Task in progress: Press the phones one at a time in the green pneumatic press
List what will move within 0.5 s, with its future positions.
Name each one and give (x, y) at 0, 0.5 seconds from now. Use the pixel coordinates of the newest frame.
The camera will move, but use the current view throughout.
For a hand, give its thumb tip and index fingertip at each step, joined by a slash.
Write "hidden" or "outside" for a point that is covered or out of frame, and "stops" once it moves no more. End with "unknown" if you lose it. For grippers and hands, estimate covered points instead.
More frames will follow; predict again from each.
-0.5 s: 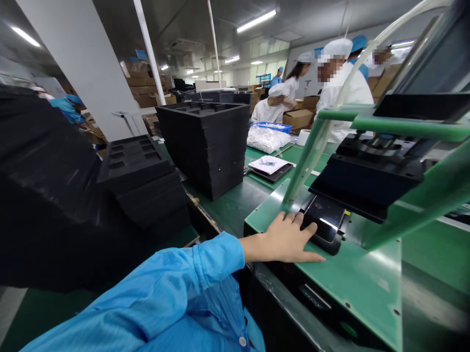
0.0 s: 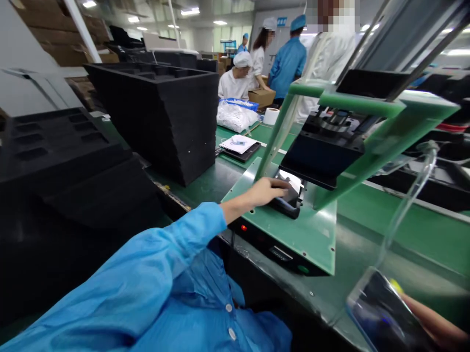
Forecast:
black-screen phone with yellow tab: (289, 188) (202, 205)
left hand: (283, 196)/(289, 192) (191, 221)/(202, 212)

